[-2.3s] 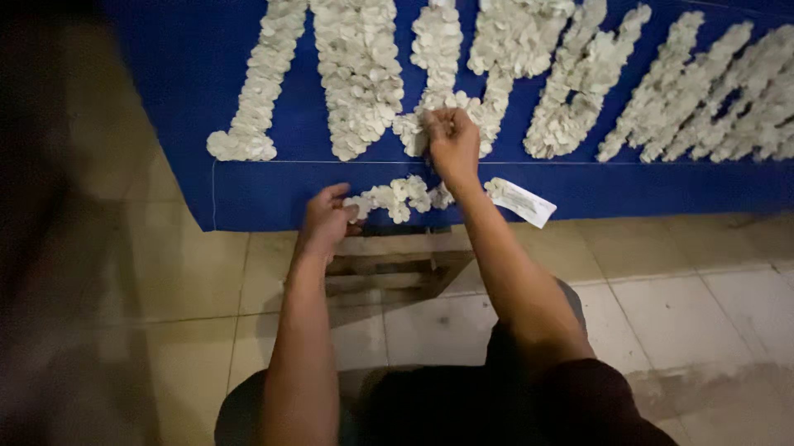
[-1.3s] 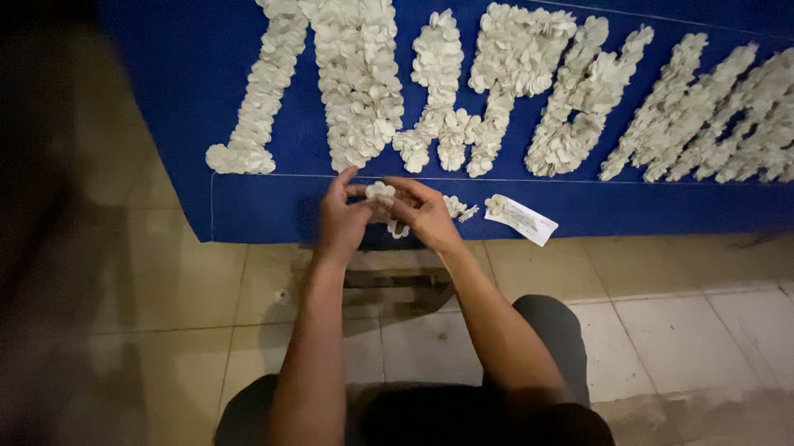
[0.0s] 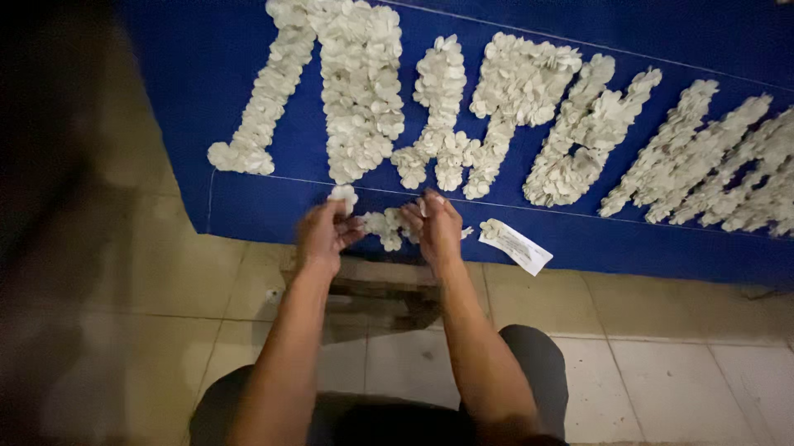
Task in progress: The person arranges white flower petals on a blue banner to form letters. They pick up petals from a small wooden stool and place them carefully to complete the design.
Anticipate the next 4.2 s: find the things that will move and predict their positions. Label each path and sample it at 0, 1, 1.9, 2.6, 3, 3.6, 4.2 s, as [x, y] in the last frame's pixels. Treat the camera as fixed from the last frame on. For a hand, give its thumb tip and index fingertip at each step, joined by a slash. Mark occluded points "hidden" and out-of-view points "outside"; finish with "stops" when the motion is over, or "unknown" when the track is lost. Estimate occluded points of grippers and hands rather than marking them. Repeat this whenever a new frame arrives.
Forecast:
white fabric flower: [344, 197] [349, 216] [371, 223] [373, 224] [367, 225] [362, 228] [285, 236]
white fabric flower: [422, 207] [406, 145] [404, 156] [393, 134] [396, 136] [399, 133] hidden
white fabric flower: hidden hidden hidden hidden hidden [415, 180] [306, 198]
left hand: [339, 205]/[344, 208] [367, 202]/[357, 209] [390, 215]/[386, 212] [392, 223]/[386, 218] [387, 221]/[381, 218] [379, 227]/[373, 227] [308, 235]/[300, 231]
right hand: [429, 193]/[424, 191] [407, 158]/[408, 152] [400, 157]/[401, 151] [390, 136]/[399, 162] [398, 147]/[402, 173] [422, 177]/[418, 173] [340, 185]/[337, 188]

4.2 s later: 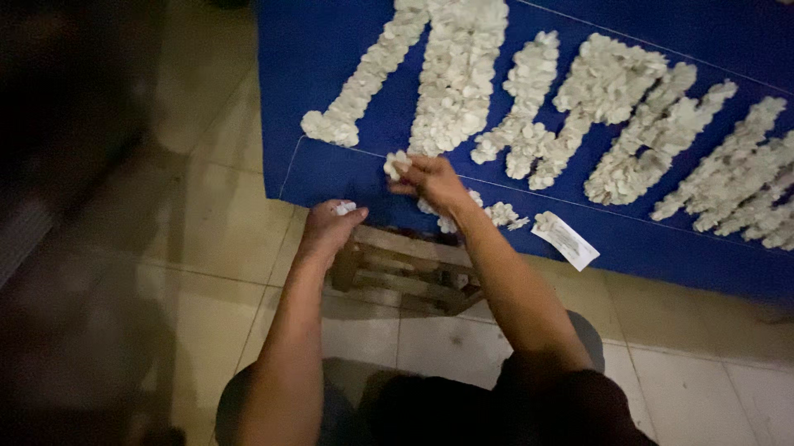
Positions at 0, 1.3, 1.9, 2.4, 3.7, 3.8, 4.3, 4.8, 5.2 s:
white fabric flower: [344, 208] [356, 204] [359, 208] [335, 197] [319, 196] stops
white fabric flower: [397, 165] [364, 108] [364, 108] [364, 108] [371, 115] [370, 115] [364, 132] [368, 106] [381, 107]
white fabric flower: hidden [485, 154] [467, 170] [356, 191] [340, 188] stops
left hand: [366, 209]/[356, 206] [378, 205]/[372, 204] [378, 206]/[373, 213] [354, 185]/[355, 190] [339, 182]/[343, 185] stops
right hand: [402, 165]/[397, 168] [403, 162]/[407, 179] [468, 170]/[463, 174] [382, 180]/[371, 188] [381, 112]/[379, 110] [383, 113]/[381, 111] [377, 134]/[374, 127] [376, 110]/[376, 102] [389, 112]/[390, 103]

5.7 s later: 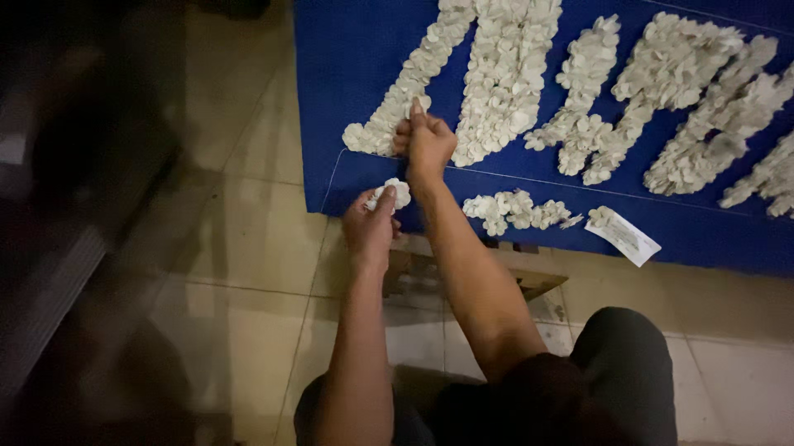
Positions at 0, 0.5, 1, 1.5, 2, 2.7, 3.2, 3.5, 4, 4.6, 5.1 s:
white fabric flower: [373, 201] [372, 202] [378, 198] [380, 198] [397, 194] [412, 153] [417, 128] [413, 133] [413, 133] [413, 133] hidden
white fabric flower: [396, 193] [396, 192] [413, 138] [412, 120] [411, 123] [411, 123] hidden hidden hidden hidden hidden
white fabric flower: hidden hidden hidden hidden hidden [378, 206] [378, 204] [393, 216] [427, 178] [417, 146] [415, 135]
left hand: [390, 189]/[390, 191] [391, 187]/[399, 198] [395, 189]/[397, 191] [399, 191]/[399, 192] [382, 182]/[406, 204] [396, 187]/[398, 194] [397, 182]/[395, 197] [369, 183]/[373, 180] [364, 177]/[388, 179] [376, 176]/[397, 184] [380, 177]/[399, 186]
right hand: [415, 104]/[412, 117] [403, 191]/[401, 191] [416, 135]/[415, 133] [410, 114]/[417, 130] [399, 204]/[399, 204] [417, 150]/[415, 147] [420, 125]/[443, 132] [410, 167]/[417, 182] [427, 179]/[422, 174] [418, 145]/[422, 146] [415, 131]/[442, 131]

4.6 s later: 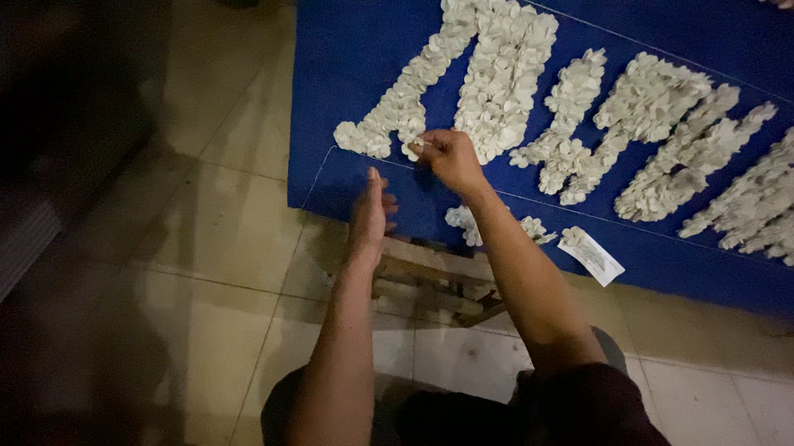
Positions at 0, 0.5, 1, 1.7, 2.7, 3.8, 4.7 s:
white fabric flower: hidden hidden [519, 157] [519, 157] [443, 140] [452, 133] [453, 131]
left hand: [370, 172]/[389, 183] [375, 174]/[390, 185] [384, 178]/[394, 192] [376, 184]/[386, 197] [393, 195]/[394, 206] stops
right hand: [413, 147]/[417, 148] [411, 133]/[437, 136] [422, 123]/[435, 114] [494, 162]/[485, 168] [442, 138]/[440, 134] [449, 132]/[446, 136] [514, 168]/[499, 177]

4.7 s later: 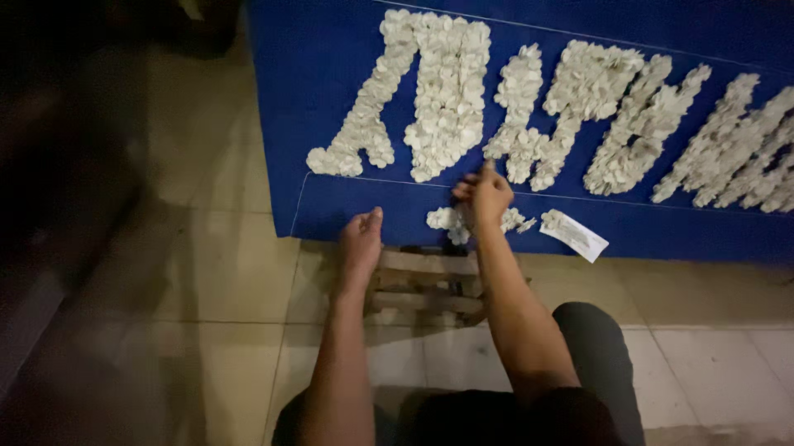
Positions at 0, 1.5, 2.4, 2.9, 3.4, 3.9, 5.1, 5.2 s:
white fabric flower: [416, 135] [416, 135] [381, 193] [389, 205] [394, 203] [392, 207] [403, 156] [405, 151]
white fabric flower: [493, 151] [446, 176] [409, 155] [409, 148] [417, 143] [412, 141] stops
left hand: [377, 211]/[378, 221] [407, 157]/[405, 157] [376, 202]/[376, 205] [385, 209]/[385, 213] [389, 209]/[388, 214] [389, 213]/[388, 217] [391, 224]/[390, 223] [393, 224]/[391, 223]
right hand: [484, 162]/[473, 173] [449, 177]/[442, 175] [409, 155]/[409, 154] [415, 146]/[411, 142] [416, 138]/[421, 136] [414, 137]/[432, 147] [406, 152]/[404, 152] [406, 147]/[406, 146]

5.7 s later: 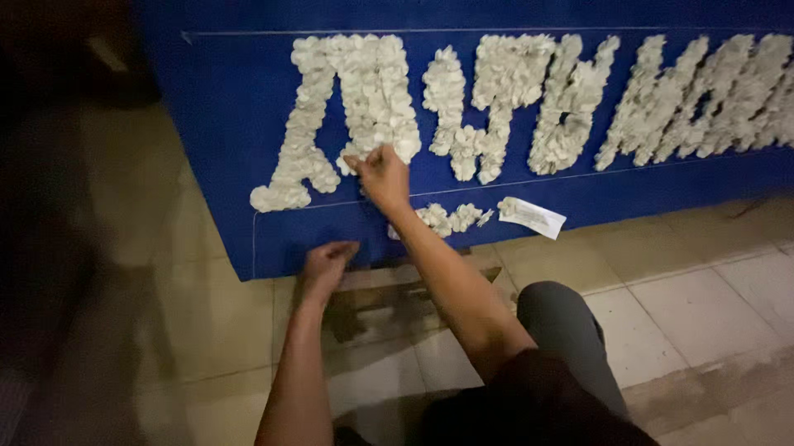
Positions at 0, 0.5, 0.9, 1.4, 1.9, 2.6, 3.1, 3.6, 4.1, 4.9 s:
white fabric flower: [440, 146] [439, 144] [379, 180] [343, 170] [336, 170] [337, 165] [337, 165] hidden hidden hidden
white fabric flower: hidden hidden hidden [437, 136] [437, 136] [400, 170] [344, 188] [340, 171] stops
white fabric flower: hidden hidden hidden hidden hidden hidden hidden [446, 121] [442, 131] [338, 200]
left hand: [357, 247]/[355, 246] [356, 247]/[353, 247] [358, 252]/[357, 253] [359, 255]/[359, 256] [356, 264]/[352, 264] [352, 260]/[353, 263] [357, 261]/[351, 263] [359, 267]/[354, 269] [346, 278]/[349, 272] [353, 275]/[346, 267]
right hand: [354, 159]/[374, 169] [441, 148]/[436, 145] [382, 177]/[378, 175] [341, 173]/[341, 175] [346, 164]/[361, 165] [403, 171]/[406, 172] [345, 185]/[346, 182] [337, 166]/[348, 163] [439, 143]/[425, 152] [342, 199]/[341, 193]

